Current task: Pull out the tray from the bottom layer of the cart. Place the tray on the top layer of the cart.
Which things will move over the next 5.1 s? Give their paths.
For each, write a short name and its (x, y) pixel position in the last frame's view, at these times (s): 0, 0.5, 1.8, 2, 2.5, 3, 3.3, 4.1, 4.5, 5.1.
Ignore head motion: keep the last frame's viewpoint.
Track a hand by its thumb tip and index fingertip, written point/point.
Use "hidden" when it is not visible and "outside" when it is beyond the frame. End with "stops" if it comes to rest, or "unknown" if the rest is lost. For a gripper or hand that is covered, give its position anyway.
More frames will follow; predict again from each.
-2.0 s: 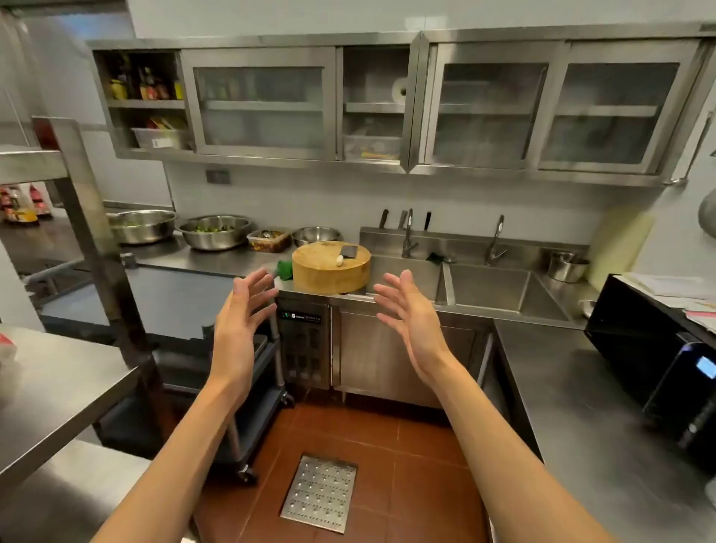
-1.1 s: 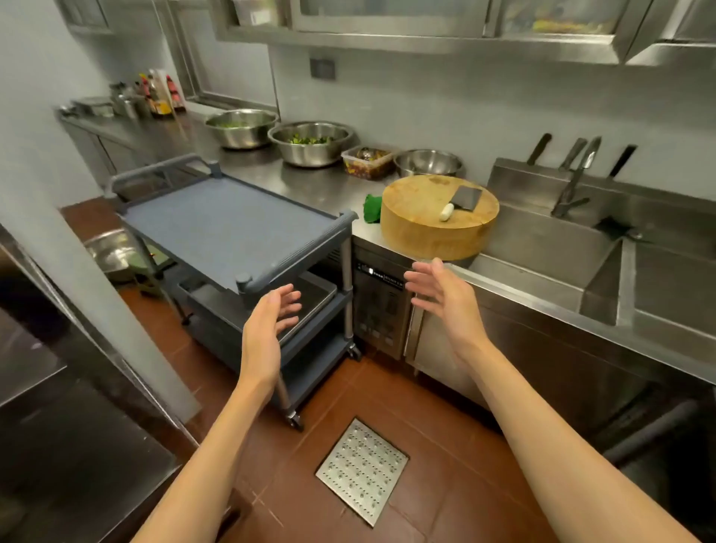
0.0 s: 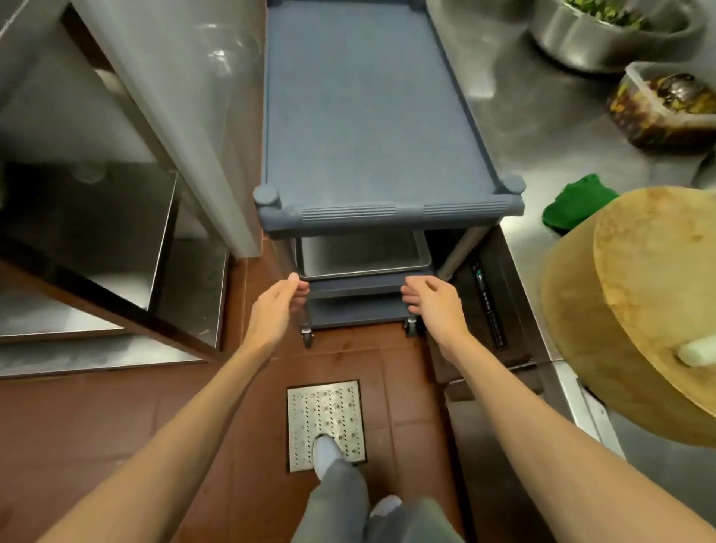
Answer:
silver metal tray: (360, 249) (364, 247) (378, 258) (385, 269) (417, 324) (471, 296) (515, 209) outside outside outside
left hand: (293, 276)/(311, 286) (346, 282)/(340, 277) (360, 300)/(353, 297) (374, 319)/(366, 307) (425, 413)/(405, 380) outside/(645, 541) unknown
right hand: (407, 281)/(400, 285) (396, 283)/(396, 272) (412, 300)/(408, 290) (426, 310)/(421, 305) (489, 398)/(492, 366) outside unknown

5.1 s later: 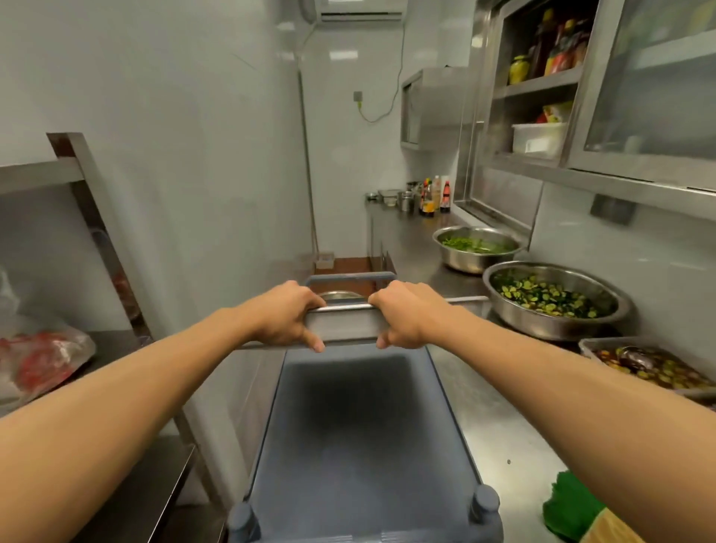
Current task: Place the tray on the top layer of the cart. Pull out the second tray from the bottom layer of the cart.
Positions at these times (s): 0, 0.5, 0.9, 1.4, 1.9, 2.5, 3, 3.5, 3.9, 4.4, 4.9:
silver metal tray: (352, 322) (353, 358) (359, 379) (360, 385) (364, 377) stops
silver metal tray: outside outside outside outside outside outside (357, 529) outside outside outside outside
left hand: (329, 351)/(314, 328) (330, 407)/(322, 393) (332, 460)/(321, 459) (353, 464)/(345, 463) (329, 538)/(333, 533) outside outside outside outside outside outside
right hand: (374, 341)/(374, 311) (377, 396)/(377, 379) (391, 452)/(381, 450) (353, 458)/(361, 453) (337, 541)/(344, 542) outside outside outside outside outside outside

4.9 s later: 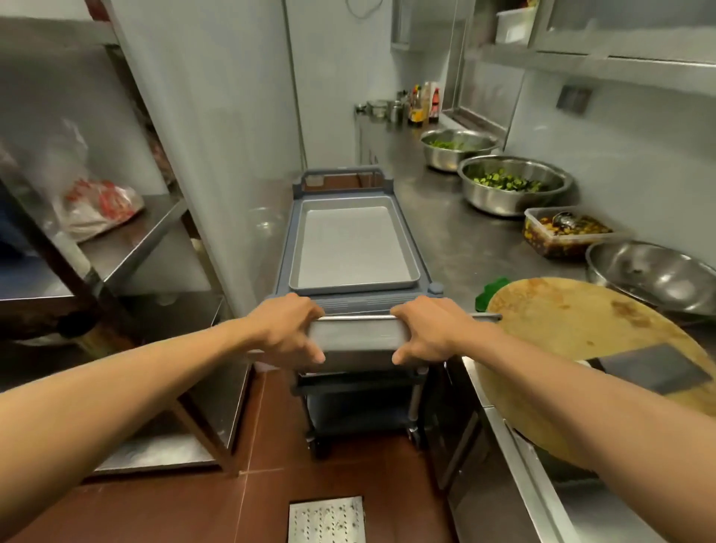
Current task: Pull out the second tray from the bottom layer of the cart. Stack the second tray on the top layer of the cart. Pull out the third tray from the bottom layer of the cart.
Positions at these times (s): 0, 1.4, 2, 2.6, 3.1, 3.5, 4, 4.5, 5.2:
silver metal tray: (358, 339) (336, 98) (344, 162) (347, 212) (346, 226) (350, 260) stops
left hand: (325, 360)/(305, 333) (307, 87)/(282, 60) (327, 187)/(316, 173) (325, 283)/(319, 267) (335, 282)/(327, 280) (326, 287)/(323, 283) (326, 342)/(329, 334) (332, 381)/(336, 365) (339, 379)/(337, 377)
right hand: (389, 359)/(397, 326) (378, 82)/(390, 46) (364, 180)/(367, 160) (379, 281)/(375, 266) (363, 275)/(373, 276) (366, 274)/(373, 276) (377, 319)/(369, 308) (377, 378)/(375, 365) (384, 372)/(384, 375)

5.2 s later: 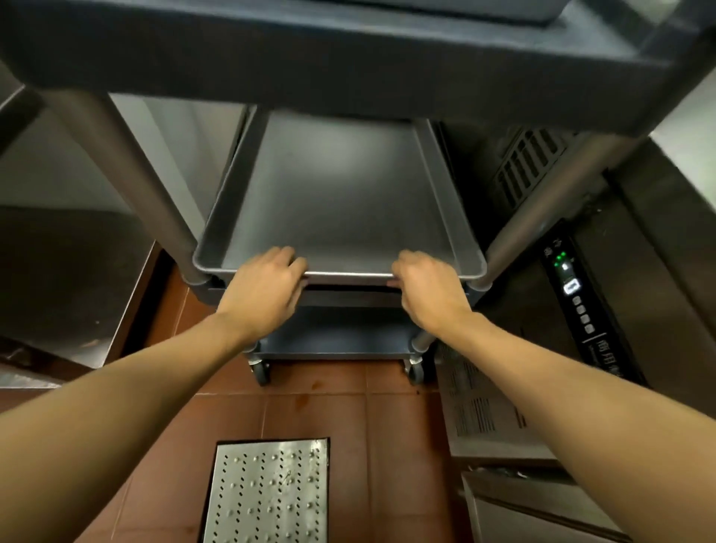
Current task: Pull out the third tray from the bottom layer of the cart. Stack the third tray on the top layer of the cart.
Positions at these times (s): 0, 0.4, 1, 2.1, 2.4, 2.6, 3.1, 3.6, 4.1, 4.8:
silver metal tray: (341, 196) (368, 201) hidden hidden hidden hidden hidden hidden outside outside
left hand: (297, 284)/(294, 278) (285, 330)/(277, 323) unknown
right hand: (404, 279)/(404, 286) (390, 354)/(411, 326) unknown

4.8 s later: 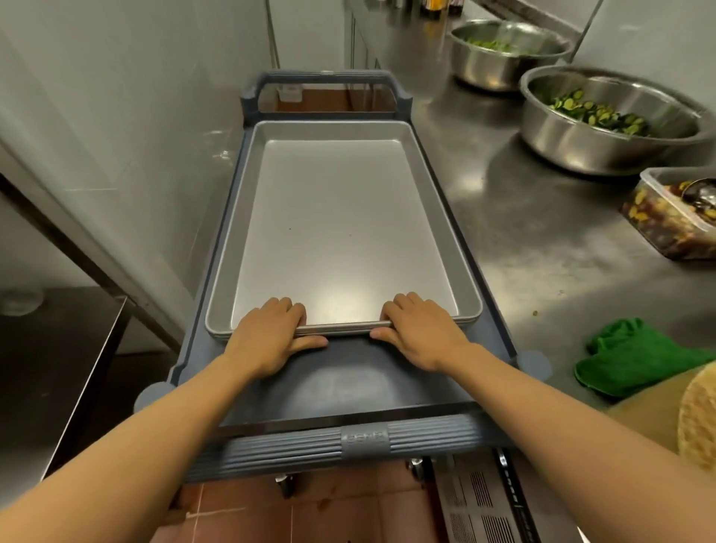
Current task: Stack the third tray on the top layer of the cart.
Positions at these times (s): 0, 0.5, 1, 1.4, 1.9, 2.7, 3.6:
gray-blue utility cart: (347, 347) (347, 347) (347, 347) (347, 347) (347, 332) (339, 212) (333, 154)
silver metal tray: (339, 222) (340, 219) (340, 219) (340, 219) (340, 219) (330, 87) (325, 29)
left hand: (326, 336)/(298, 328) (297, 319)/(284, 328) outside/(302, 528) (291, 485)/(279, 429) (301, 427)/(289, 398) (314, 220)/(299, 218) (312, 133)/(300, 145)
right hand: (372, 327)/(387, 318) (392, 292)/(398, 302) (453, 539)/(435, 502) (404, 484)/(411, 424) (407, 425)/(407, 389) (373, 216)/(375, 207) (354, 131)/(361, 135)

